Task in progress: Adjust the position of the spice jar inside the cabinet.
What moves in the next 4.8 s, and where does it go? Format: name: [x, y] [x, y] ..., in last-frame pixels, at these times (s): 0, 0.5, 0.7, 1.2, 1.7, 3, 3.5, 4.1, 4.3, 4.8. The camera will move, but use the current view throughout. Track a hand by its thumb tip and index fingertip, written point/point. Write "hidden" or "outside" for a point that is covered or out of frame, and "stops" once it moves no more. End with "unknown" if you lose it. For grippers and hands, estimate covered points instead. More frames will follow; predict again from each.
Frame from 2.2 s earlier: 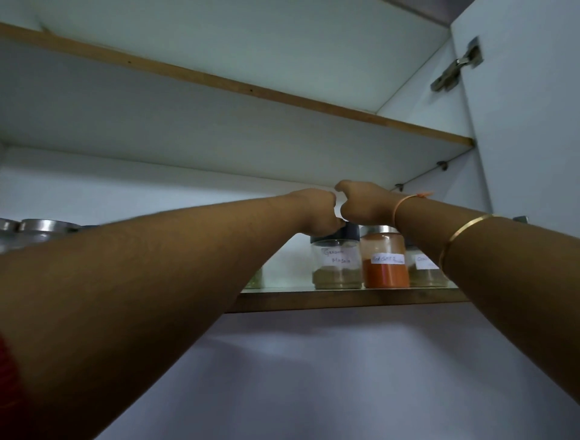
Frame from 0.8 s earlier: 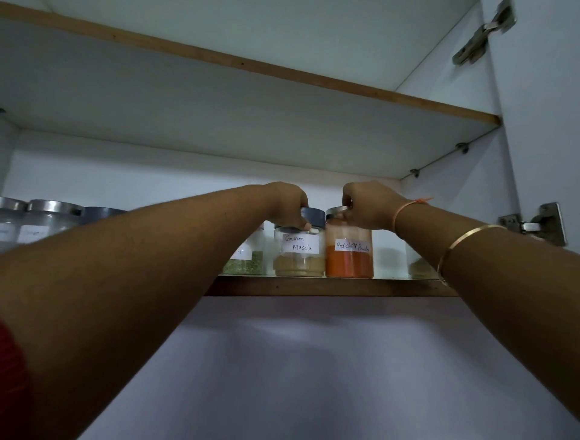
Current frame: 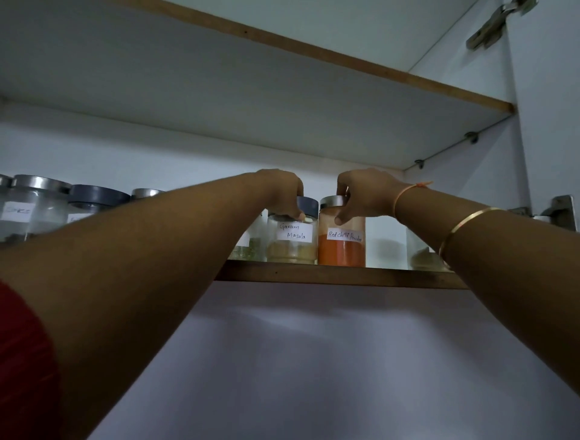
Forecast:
red chilli powder jar with steel lid: [342, 233] [327, 237] [323, 239] [320, 240] [322, 235] stops
coriander powder jar with dark lid: [426, 253] [426, 253] [426, 253] [426, 253] [426, 253] [473, 242] [461, 244] [410, 242] [393, 242] [372, 243]
left hand: [305, 214]/[299, 197] [296, 221]/[290, 204] [292, 221]/[287, 208] [289, 221]/[286, 217] [336, 222]/[327, 189] [413, 277]/[390, 278] [407, 274]/[386, 273] [408, 275]/[383, 271] stops
right hand: [332, 218]/[337, 193] [325, 222]/[325, 204] [327, 226]/[325, 214] [324, 230]/[322, 214] [334, 219]/[325, 184] [430, 223]/[426, 195] [424, 225]/[426, 213] [391, 227]/[386, 219] [380, 227]/[375, 223] [370, 235]/[362, 228]

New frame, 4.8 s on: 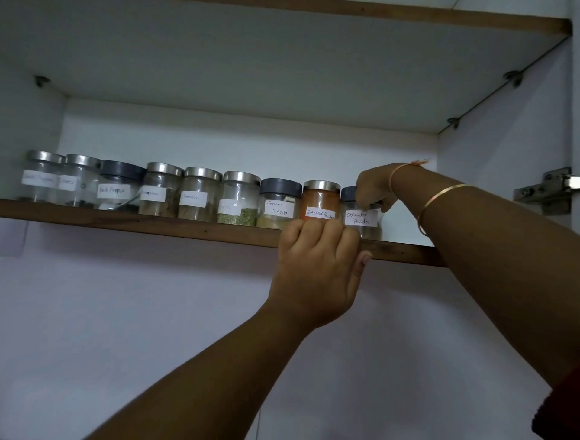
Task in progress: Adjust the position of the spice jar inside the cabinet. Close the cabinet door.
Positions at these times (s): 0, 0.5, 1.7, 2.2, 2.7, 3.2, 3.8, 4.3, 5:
left hand: [360, 246]/[340, 241] [361, 244]/[340, 240] [278, 269]/[285, 215] [369, 283]/[369, 162] unknown
right hand: [366, 207]/[364, 199] [360, 208]/[361, 203] [319, 172]/[324, 168] [443, 104]/[432, 98] unknown

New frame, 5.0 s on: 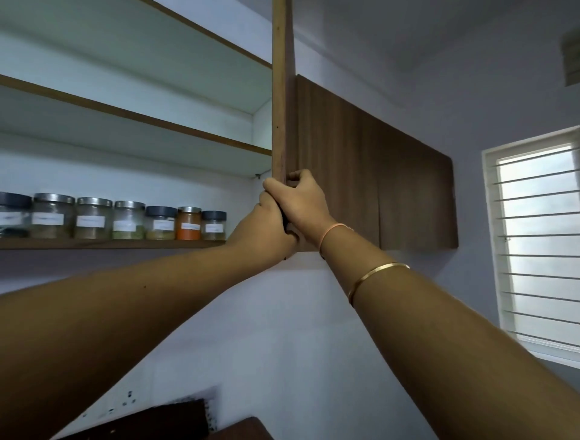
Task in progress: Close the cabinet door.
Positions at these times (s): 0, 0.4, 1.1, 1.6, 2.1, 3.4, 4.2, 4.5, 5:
wooden cabinet door, right-hinged: [284, 122] [248, 130] [225, 155] [223, 160] [227, 164] [233, 148] stops
left hand: [294, 225]/[277, 194] [215, 230]/[205, 202] [148, 237]/[142, 214] [141, 236]/[128, 214] [138, 240]/[126, 215] [95, 234]/[67, 176] [61, 204]/outside outside unknown
right hand: [264, 178]/[283, 172] [191, 186]/[226, 178] [130, 205]/[180, 171] [122, 207]/[170, 176] [121, 208]/[168, 178] [104, 178]/[117, 196] [110, 116]/[124, 144] outside unknown

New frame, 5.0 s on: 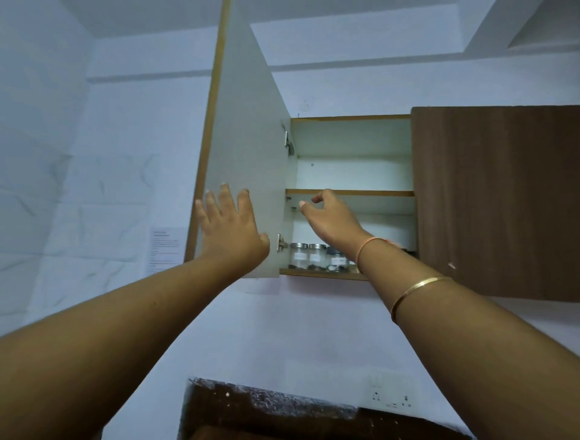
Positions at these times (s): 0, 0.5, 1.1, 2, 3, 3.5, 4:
wooden cabinet door, left-hinged: [246, 150] [237, 158] [242, 163] [320, 185] [344, 210] [342, 215] [341, 219]
left hand: [263, 228]/[240, 185] [217, 243]/[181, 199] [223, 241]/[211, 225] [362, 265]/[340, 227] [429, 273]/[406, 249] [415, 281]/[404, 258] [408, 282]/[399, 262]
right hand: [301, 199]/[311, 196] [227, 207]/[243, 203] [197, 200]/[229, 203] [342, 223]/[347, 227] [404, 243]/[412, 248] [408, 257]/[409, 234] [408, 264]/[411, 244]

